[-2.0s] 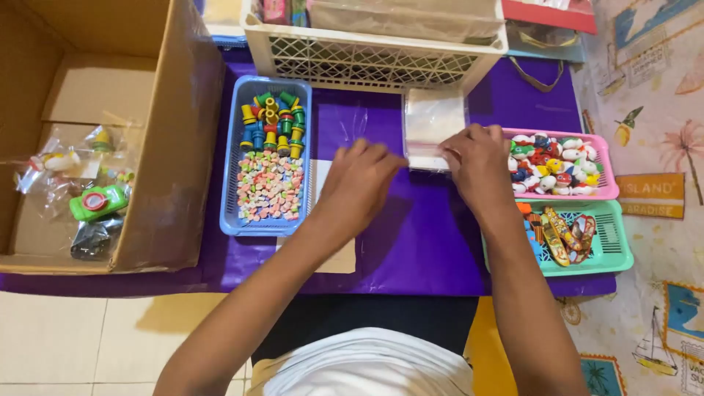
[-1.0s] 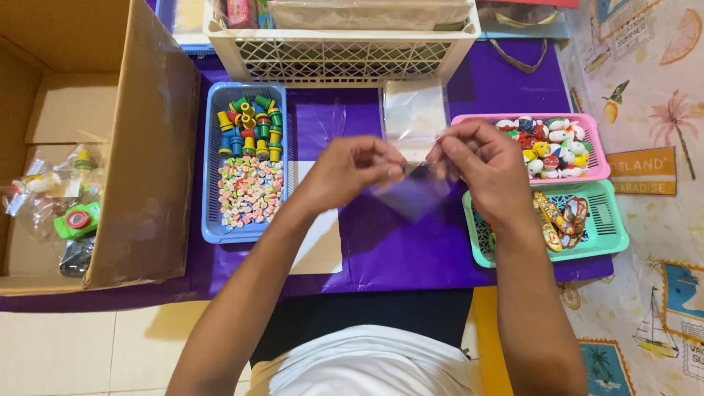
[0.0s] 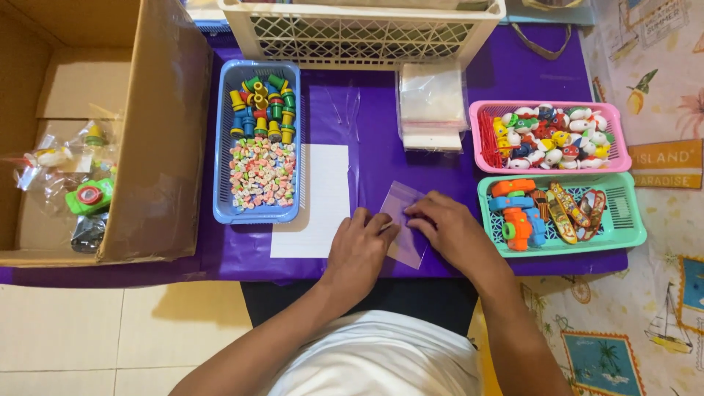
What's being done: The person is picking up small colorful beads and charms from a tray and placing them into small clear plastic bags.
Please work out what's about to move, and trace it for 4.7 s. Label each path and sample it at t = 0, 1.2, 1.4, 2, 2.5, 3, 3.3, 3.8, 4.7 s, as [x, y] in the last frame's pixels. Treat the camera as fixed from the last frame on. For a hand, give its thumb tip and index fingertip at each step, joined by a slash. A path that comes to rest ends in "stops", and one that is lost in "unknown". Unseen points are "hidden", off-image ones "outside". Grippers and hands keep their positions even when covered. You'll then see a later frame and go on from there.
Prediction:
small clear zip bag: [405, 224] [389, 213] stops
yellow toy stamp with red ink face: [287, 135] [287, 135] [287, 135] [278, 132] [267, 171] [315, 228] [320, 227] [321, 233] [335, 233]
green stamp cap: [287, 129] [287, 129] [287, 129] [282, 146] [275, 166] [328, 225] [332, 225] [336, 235] [351, 231]
left hand: [387, 238]/[396, 229] [371, 230]/[387, 214] [329, 212]/[320, 188] [288, 219]/[278, 208] [274, 205]/[225, 160] [320, 231]/[317, 211] [321, 233]/[316, 222] [328, 241]/[328, 219] [333, 242]/[324, 216]
right hand: [409, 222]/[406, 215] [396, 218]/[394, 194] [335, 171]/[331, 164] [279, 143]/[283, 129] [268, 180]/[266, 145] [325, 240]/[328, 210] [331, 238]/[332, 211] [328, 247]/[333, 219] [348, 240]/[350, 218]

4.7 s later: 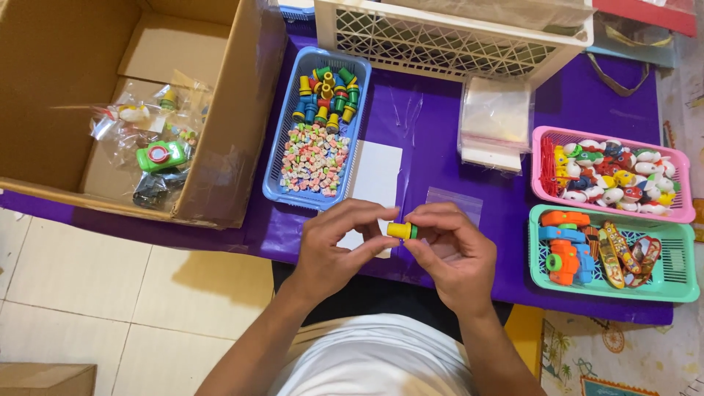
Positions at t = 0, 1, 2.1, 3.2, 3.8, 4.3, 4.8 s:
yellow toy stamp with red ink face: [398, 230] [406, 245] [406, 250] [401, 225] [401, 224] [405, 226] [401, 233]
left hand: [396, 239]/[395, 212] [405, 248]/[407, 231] [410, 261]/[415, 240] [405, 235]/[410, 211] [408, 230]/[408, 207] [406, 229]/[406, 211] [402, 236]/[405, 222]
right hand: [410, 239]/[415, 218] [411, 242]/[407, 221] [420, 236]/[394, 235] [419, 233]/[417, 217] [418, 234]/[420, 215] [413, 237]/[422, 211] [410, 237]/[411, 222]

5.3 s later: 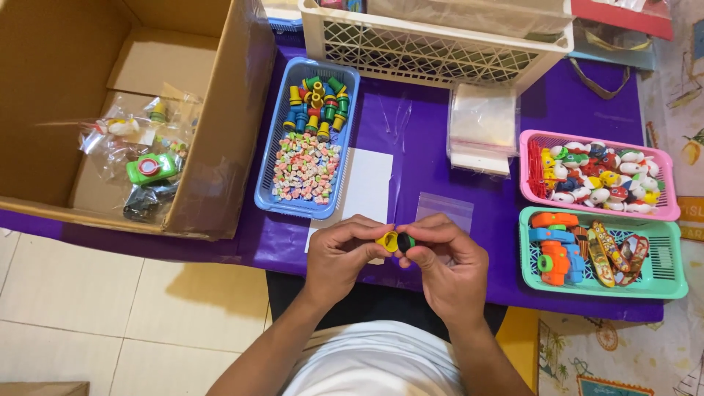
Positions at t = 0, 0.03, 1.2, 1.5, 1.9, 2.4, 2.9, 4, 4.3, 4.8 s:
green stamp cap: [405, 241] [405, 241] [400, 238] [396, 240] [405, 246] [405, 251] [407, 252] [412, 246] [421, 247] [410, 248]
left hand: [391, 250]/[388, 229] [391, 250]/[389, 229] [393, 247]/[396, 227] [393, 248]/[393, 232] [403, 253]/[405, 243] [401, 258]/[401, 245] [396, 259]/[395, 240] [400, 265]/[393, 243] [401, 266]/[390, 232] [402, 265]/[394, 245]
right hand: [411, 253]/[411, 235] [410, 253]/[410, 235] [398, 248]/[403, 234] [397, 248]/[399, 237] [406, 251]/[412, 245] [406, 254]/[413, 250] [411, 256]/[415, 250] [419, 252]/[416, 240] [419, 259]/[428, 237] [412, 260]/[415, 250]

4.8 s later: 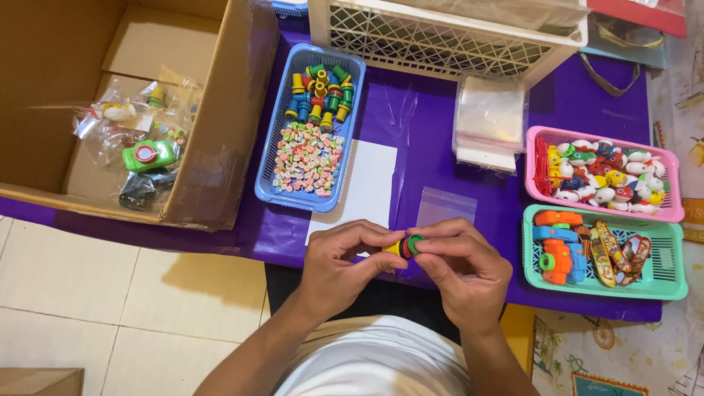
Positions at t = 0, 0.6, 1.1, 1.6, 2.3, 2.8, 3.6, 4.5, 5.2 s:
yellow toy stamp with red ink face: [395, 249] [394, 248] [393, 247] [397, 251] [397, 246] [380, 235] [370, 223] [370, 211] [380, 204]
green stamp cap: [416, 245] [411, 244] [413, 247] [419, 245] [420, 242] [403, 183] [405, 199] hidden hidden
left hand: [407, 262]/[400, 242] [404, 261]/[399, 243] [403, 262]/[394, 241] [408, 266]/[398, 247] [401, 262]/[397, 236] [375, 239]/[385, 219] [377, 235]/[374, 208] [348, 247]/[349, 241] [351, 252]/[352, 244]
right hand: [418, 257]/[421, 248] [412, 256]/[415, 248] [414, 260]/[415, 252] [420, 259]/[421, 250] [420, 255]/[424, 246] [405, 190]/[405, 175] [409, 190]/[404, 186] [372, 213]/[372, 204] [386, 200]/[386, 194]

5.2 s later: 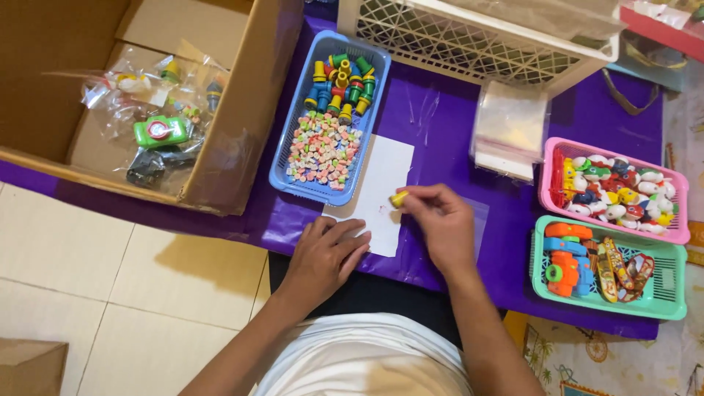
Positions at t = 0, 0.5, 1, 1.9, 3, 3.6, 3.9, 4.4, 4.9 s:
yellow toy stamp with red ink face: [399, 200] [423, 199] [385, 192] [460, 190] [485, 217] [482, 237] [489, 239] [484, 256] [475, 255]
green stamp cap: hidden hidden hidden [423, 199] [429, 200] [495, 243] [479, 240] [480, 262] [475, 267]
left hand: [366, 247]/[368, 239] [368, 245]/[371, 237] [369, 245]/[371, 239] [372, 244]/[374, 234] [429, 207]/[431, 198] [495, 258]/[496, 214] [493, 253]/[492, 226] [487, 280]/[480, 253] [471, 270]/[467, 259]
right hand: [405, 197]/[406, 191] [434, 196]/[425, 189] [382, 195]/[383, 192] [465, 195]/[459, 186] [493, 226]/[491, 211] [491, 243]/[494, 228] [487, 243]/[490, 235] [488, 264]/[489, 255] [470, 275]/[480, 249]

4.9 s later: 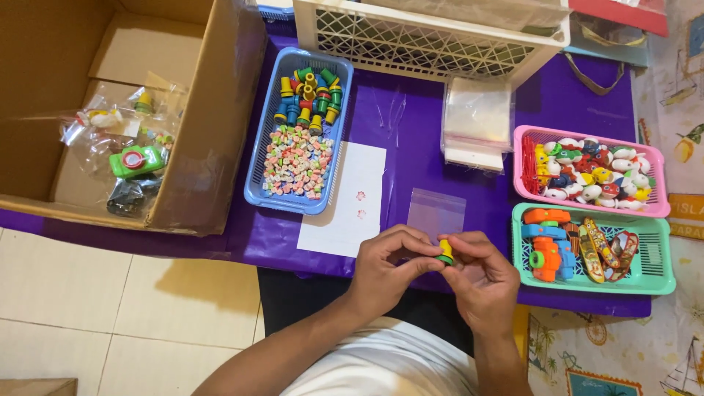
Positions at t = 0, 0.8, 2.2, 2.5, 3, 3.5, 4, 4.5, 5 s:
yellow toy stamp with red ink face: [445, 247] [434, 246] [424, 184] [454, 211] hidden hidden hidden hidden hidden
green stamp cap: [445, 260] [434, 258] [424, 191] [452, 216] hidden hidden hidden hidden hidden
yellow toy stamp with blue cap: [316, 124] [316, 124] [316, 124] [316, 124] [316, 124] [316, 124] [316, 124] [368, 209] [387, 229]
left hand: [442, 263]/[437, 252] [427, 256]/[428, 250] [395, 236]/[400, 230] [397, 232]/[402, 227] [391, 231]/[396, 226] [321, 190]/[306, 158] [321, 191]/[300, 168] [362, 223]/[364, 190] [384, 226]/[394, 212]
right hand: [443, 268]/[452, 242] [432, 264]/[440, 244] [417, 200]/[423, 175] [438, 214]/[446, 201] [443, 222]/[441, 209] [368, 167]/[365, 156] [305, 127]/[306, 124] [369, 208]/[363, 200] [388, 223]/[391, 222]

